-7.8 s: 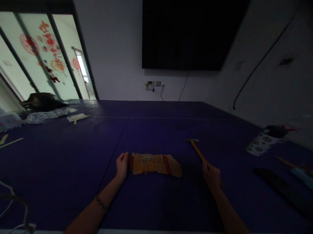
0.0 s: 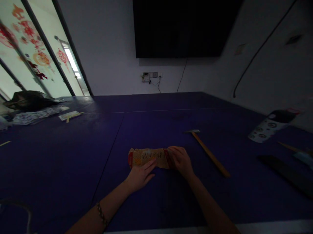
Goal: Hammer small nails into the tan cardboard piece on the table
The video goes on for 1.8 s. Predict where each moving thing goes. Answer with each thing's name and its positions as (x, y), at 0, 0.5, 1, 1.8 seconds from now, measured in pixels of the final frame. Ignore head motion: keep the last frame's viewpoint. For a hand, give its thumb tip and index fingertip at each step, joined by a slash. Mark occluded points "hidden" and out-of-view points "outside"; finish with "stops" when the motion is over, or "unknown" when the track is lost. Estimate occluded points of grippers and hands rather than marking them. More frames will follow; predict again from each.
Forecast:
right hand: (172, 153)/(167, 149) (171, 155)/(166, 154) (172, 156)/(166, 156) (160, 149)/(158, 149)

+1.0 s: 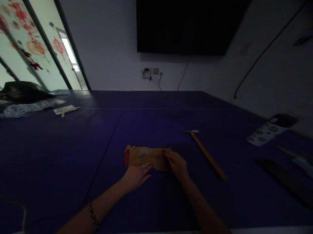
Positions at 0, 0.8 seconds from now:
right hand: (169, 157)/(164, 156) (158, 149)/(156, 148)

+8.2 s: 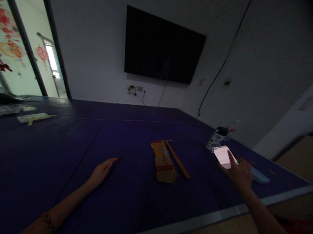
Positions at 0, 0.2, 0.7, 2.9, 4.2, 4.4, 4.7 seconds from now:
smartphone: (226, 161) (226, 159) (226, 159) hidden (226, 174) stops

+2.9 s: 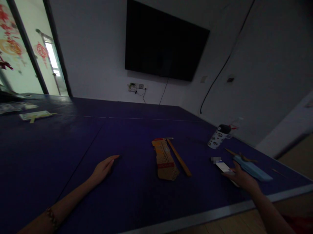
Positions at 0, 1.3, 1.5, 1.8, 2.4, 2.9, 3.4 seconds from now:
left hand: (114, 161)/(119, 157) (114, 161)/(119, 158) (114, 161)/(119, 158) (115, 161)/(120, 158) (114, 161)/(119, 158) (114, 161)/(120, 159) (121, 175)/(130, 171)

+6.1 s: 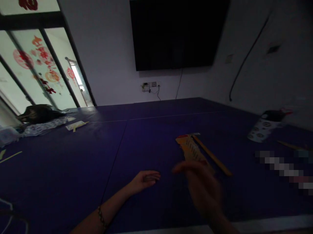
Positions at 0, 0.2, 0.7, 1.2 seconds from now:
right hand: (170, 174)/(165, 174) (152, 176)/(149, 178) (154, 178)/(149, 180) (153, 180)/(147, 181)

